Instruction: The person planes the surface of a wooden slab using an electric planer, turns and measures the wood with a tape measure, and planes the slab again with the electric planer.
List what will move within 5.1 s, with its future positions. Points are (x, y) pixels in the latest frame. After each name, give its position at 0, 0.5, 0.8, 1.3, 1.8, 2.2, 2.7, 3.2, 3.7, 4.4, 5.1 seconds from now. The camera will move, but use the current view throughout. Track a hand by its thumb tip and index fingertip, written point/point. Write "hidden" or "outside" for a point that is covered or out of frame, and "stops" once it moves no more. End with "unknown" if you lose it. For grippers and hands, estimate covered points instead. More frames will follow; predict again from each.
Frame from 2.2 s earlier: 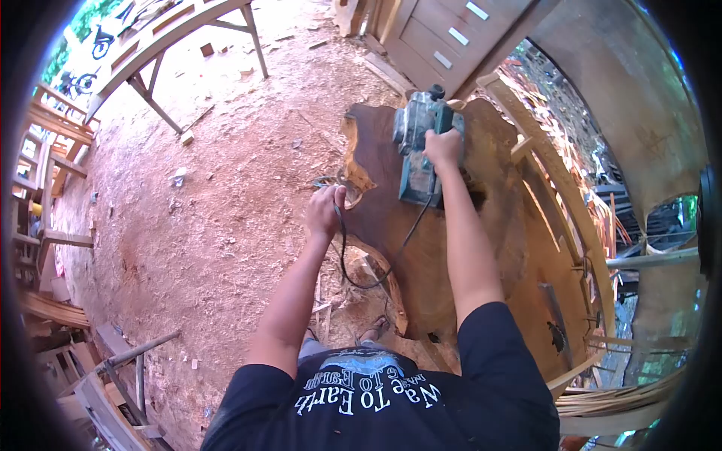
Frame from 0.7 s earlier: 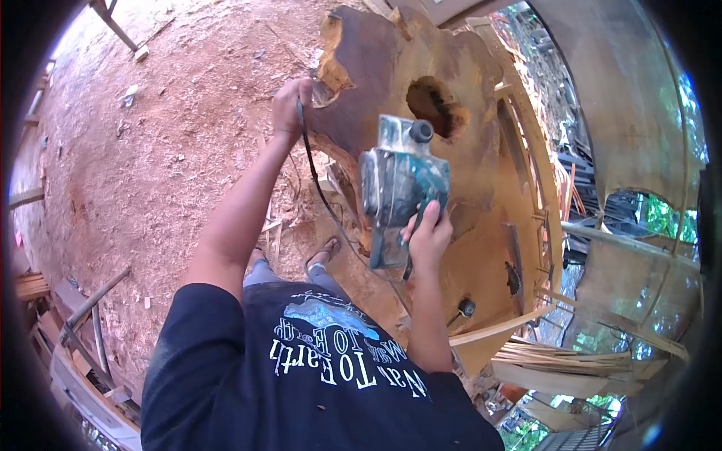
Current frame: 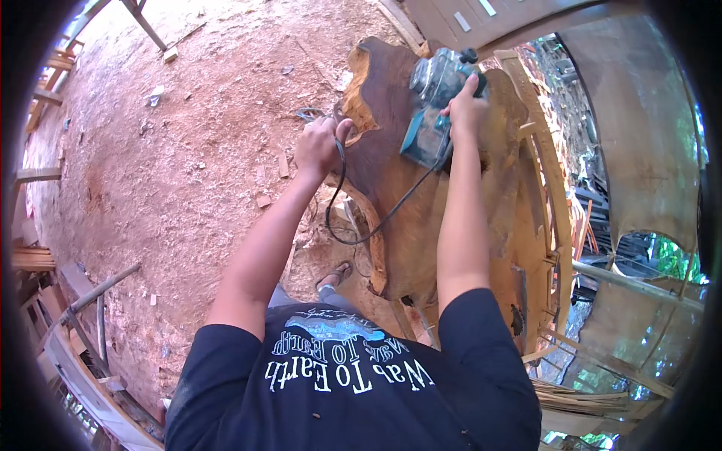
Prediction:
teal electric planer: (440, 104) (444, 97) (411, 239) (404, 269) (426, 189) (434, 109) (439, 86) (385, 306) (402, 241) (430, 104) (402, 256)
black power cord: (350, 241) (369, 246) (348, 210) (330, 258) (327, 219) (322, 209) (331, 210) (303, 262) (335, 241) (347, 213) (285, 238)
left hand: (348, 120)/(333, 130) (346, 116)/(332, 127) (345, 119)/(336, 130) (323, 115)/(325, 134) (330, 120)/(325, 134) (332, 125)/(324, 137) (335, 123)/(334, 129) (287, 124)/(305, 137) (307, 142)/(299, 147) (291, 170)/(290, 168) (293, 154)/(298, 154)
right hand: (470, 74)/(454, 99) (459, 75)/(459, 89) (418, 255)/(425, 250) (405, 298)/(414, 292) (427, 188)/(433, 191) (444, 93)/(451, 103) (461, 69)/(451, 92) (387, 339)/(392, 334) (414, 258)/(409, 264) (452, 81)/(447, 103) (404, 280)/(420, 271)

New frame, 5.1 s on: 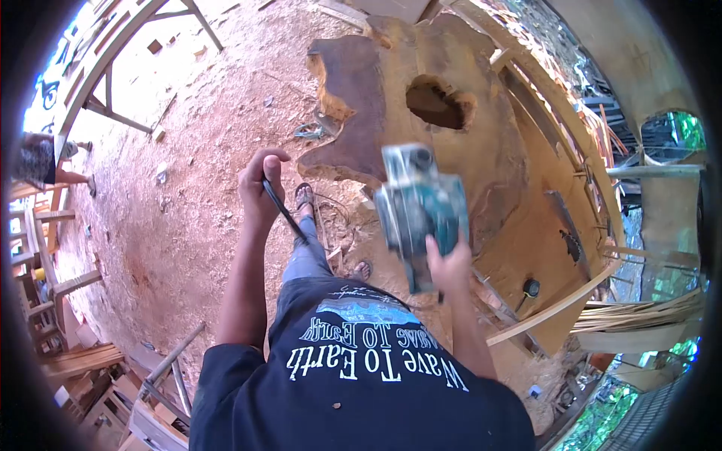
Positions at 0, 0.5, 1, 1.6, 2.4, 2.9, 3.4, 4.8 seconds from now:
teal electric planer: (420, 214) (432, 210) (400, 65) (440, 213) (451, 156) (458, 171) (463, 247) (468, 245)
black power cord: (299, 231) (357, 226) (353, 204) (357, 224) (362, 208) (349, 190) (351, 230) (332, 205)
left hand: (275, 159)/(285, 159) (314, 124)/(316, 133) (317, 116)/(317, 130) (308, 129)/(310, 138) (315, 126)/(313, 138) (310, 123)/(309, 133) (320, 126)/(315, 138) (311, 122)/(309, 128)
right hand: (429, 236)/(442, 223) (438, 232)/(450, 221) (396, 48)/(411, 56) (445, 234)/(457, 229) (460, 154)/(466, 164) (465, 171)/(469, 175) (463, 277)/(471, 271) (462, 265)/(473, 263)

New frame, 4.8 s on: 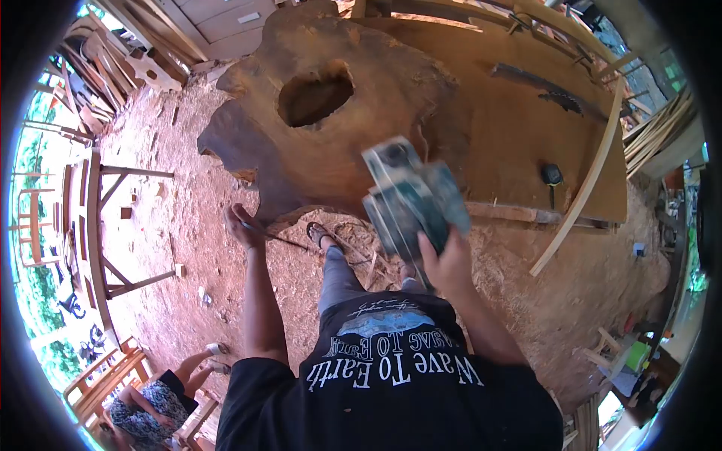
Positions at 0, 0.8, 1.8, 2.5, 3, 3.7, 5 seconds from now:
teal electric planer: (414, 206) (378, 133) (386, 129) (382, 123) (380, 127) (379, 122) (365, 125)
black power cord: (302, 246) (321, 228) (325, 228) (326, 226) (324, 228) (329, 228) (327, 235)
left hand: (234, 205)/(241, 207) (239, 203)/(248, 211) (307, 171)/(306, 167) (320, 163)/(319, 155) (316, 164)/(314, 152) (306, 165)/(301, 149) (251, 265)/(261, 268)
right hand: (418, 231)/(436, 217) (378, 130)/(397, 130) (373, 121)/(379, 123) (375, 121)/(381, 115) (370, 119)/(384, 119) (372, 122)/(368, 128) (358, 104)/(367, 112)

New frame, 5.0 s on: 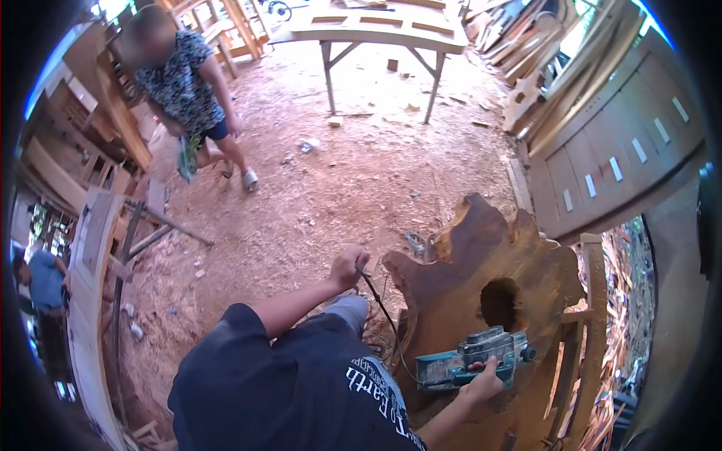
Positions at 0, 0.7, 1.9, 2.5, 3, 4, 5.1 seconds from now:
teal electric planer: (479, 361) (475, 363) (482, 366) (483, 366) (462, 410) outside outside
black power cord: (393, 327) (362, 353) (372, 347) (366, 347) (356, 374) (371, 425) (371, 425)
left hand: (369, 255)/(363, 259) (295, 316)/(292, 320) (314, 356)/(322, 351) (297, 362)/(294, 358) (302, 356)/(296, 351) (371, 353)/(383, 357) (397, 388)/(399, 382)
right hand: (496, 356)/(489, 361) (503, 354)/(493, 364) (484, 354)/(487, 360) (482, 352)/(488, 358) (467, 404)/(468, 405) outside outside

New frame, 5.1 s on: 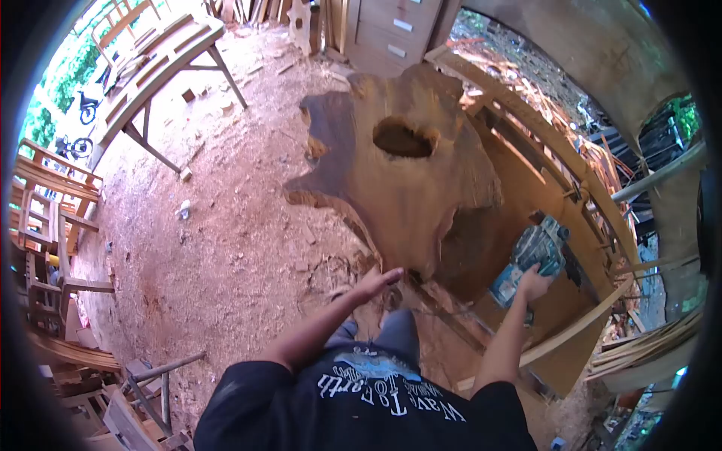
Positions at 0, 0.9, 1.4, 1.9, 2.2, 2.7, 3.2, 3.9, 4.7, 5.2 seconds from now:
irregular wooden slab with a hole: (397, 169) (397, 170) (372, 166) stops
left hand: (401, 268)/(401, 265) (398, 268)/(396, 276) (325, 257)/(326, 258) (336, 267)/(321, 250) (336, 265)/(322, 254) (336, 265)/(321, 259) stops

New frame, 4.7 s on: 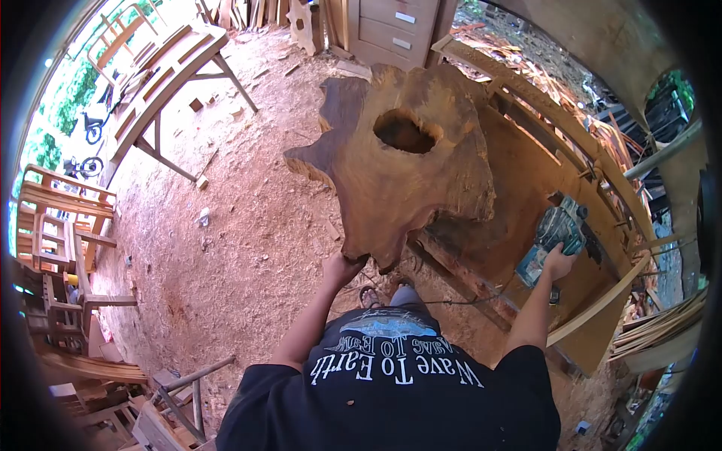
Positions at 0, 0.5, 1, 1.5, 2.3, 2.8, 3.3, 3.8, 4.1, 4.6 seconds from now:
teal electric planer: (555, 237) (556, 237) (555, 238) (554, 238) (555, 238) (554, 239) (569, 222) stops
left hand: (369, 258)/(354, 258) (369, 258)/(355, 255) (368, 258)/(354, 253) (368, 257)/(354, 247) (367, 257)/(355, 249) (369, 258)/(357, 253) (352, 265)/(338, 248) (353, 244)/(344, 269) (352, 244)/(341, 272) (305, 231)/(289, 254)
right hand: (563, 242)/(572, 252) (563, 242)/(573, 252) (563, 242)/(572, 252) (562, 241)/(571, 253) (562, 242)/(571, 252) (563, 244)/(573, 254) (523, 176)/(530, 172) (460, 77)/(467, 72) (450, 77)/(462, 69) (478, 109)/(494, 101)

